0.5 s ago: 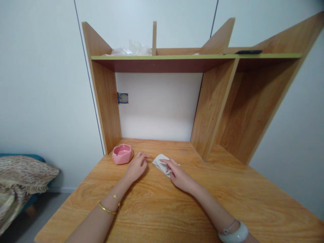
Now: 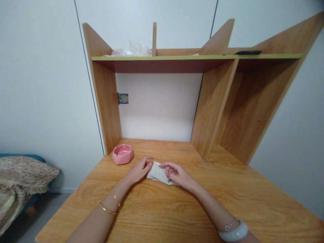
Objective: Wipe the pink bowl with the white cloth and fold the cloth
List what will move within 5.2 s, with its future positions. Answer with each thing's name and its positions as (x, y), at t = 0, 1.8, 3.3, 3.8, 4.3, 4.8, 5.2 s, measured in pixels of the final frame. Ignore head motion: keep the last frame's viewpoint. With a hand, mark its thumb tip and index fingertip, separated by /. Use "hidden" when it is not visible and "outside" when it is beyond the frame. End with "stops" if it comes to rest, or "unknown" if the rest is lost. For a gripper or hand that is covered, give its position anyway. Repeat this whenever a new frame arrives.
white cloth: (159, 173) hidden (121, 169) stops
right hand: (167, 176)/(160, 168) (172, 172)/(164, 161) (166, 174)/(169, 164) (166, 174)/(169, 164) unknown

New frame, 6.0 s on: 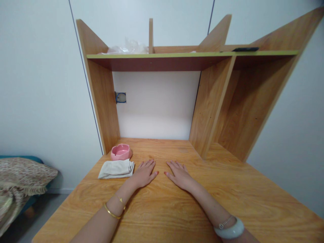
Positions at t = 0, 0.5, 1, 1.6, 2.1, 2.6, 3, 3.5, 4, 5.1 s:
pink faceted bowl: (121, 152) (121, 152) (121, 152) (121, 152) (121, 152) (121, 152) (122, 152) (133, 149) (148, 157) (154, 167)

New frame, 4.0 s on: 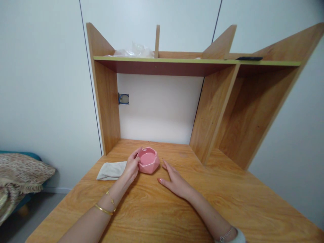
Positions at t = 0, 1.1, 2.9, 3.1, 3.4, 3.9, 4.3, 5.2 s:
pink faceted bowl: (148, 160) (155, 170) (155, 167) (156, 167) (155, 168) (156, 167) stops
white cloth: (112, 171) (112, 171) (107, 167) (127, 143) (174, 141) (177, 166) (186, 161) (185, 167)
left hand: (142, 160)/(142, 148) (149, 167)/(154, 161) (148, 161)/(146, 158) (150, 159)/(150, 156) (150, 160)/(152, 162) (150, 161)/(152, 164) (150, 162)/(152, 165) (153, 161)/(155, 159)
right hand: (160, 180)/(163, 160) (156, 187)/(161, 156) (116, 171)/(116, 166) (134, 148)/(136, 144) (177, 144)/(179, 142) (185, 168)/(181, 165) (196, 151)/(192, 147) (165, 164)/(161, 158)

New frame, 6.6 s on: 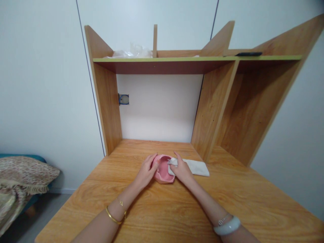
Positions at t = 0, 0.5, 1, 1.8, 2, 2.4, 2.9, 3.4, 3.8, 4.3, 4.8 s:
pink faceted bowl: (164, 169) (164, 160) (162, 160) (162, 163) (162, 163) (161, 164) (162, 166) (162, 163) (163, 158) stops
left hand: (159, 162)/(160, 154) (166, 170)/(159, 153) (163, 169)/(156, 152) (163, 172)/(156, 151) (162, 171)/(156, 151) (161, 171)/(155, 150) (163, 174)/(157, 153) (162, 165)/(153, 149) (167, 170)/(159, 155) stops
right hand: (172, 165)/(173, 152) (174, 161)/(176, 152) (169, 162)/(175, 152) (170, 160)/(177, 150) (170, 160)/(178, 150) (169, 160)/(178, 148) (169, 164)/(174, 150) stops

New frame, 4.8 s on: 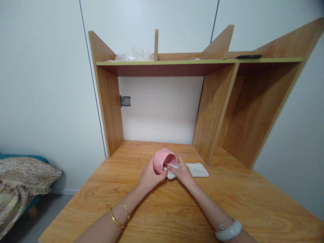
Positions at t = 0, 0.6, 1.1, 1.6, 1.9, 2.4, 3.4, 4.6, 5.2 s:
pink faceted bowl: (164, 161) (162, 163) (161, 165) (165, 167) (165, 167) (164, 170) (164, 160) (162, 168) (165, 160)
left hand: (166, 171)/(158, 155) (163, 172)/(155, 156) (162, 171)/(155, 155) (166, 178)/(160, 157) (165, 176)/(159, 157) (163, 174)/(160, 159) (167, 171)/(158, 155) (162, 167)/(155, 152) (169, 175)/(160, 158)

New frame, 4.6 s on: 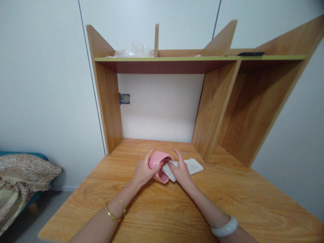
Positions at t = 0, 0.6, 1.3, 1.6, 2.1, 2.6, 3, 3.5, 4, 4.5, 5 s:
pink faceted bowl: (160, 165) (164, 158) (163, 163) (162, 163) (163, 159) (164, 167) (164, 163) (164, 158) (163, 160) (162, 164) (162, 163)
left hand: (160, 164)/(154, 150) (167, 172)/(159, 156) (161, 174)/(156, 154) (161, 166)/(154, 151) (165, 171)/(155, 151) (163, 175)/(158, 154) (163, 168)/(155, 151) (169, 172)/(160, 157) (166, 172)/(160, 156) (161, 172)/(159, 154) (163, 166)/(155, 151)

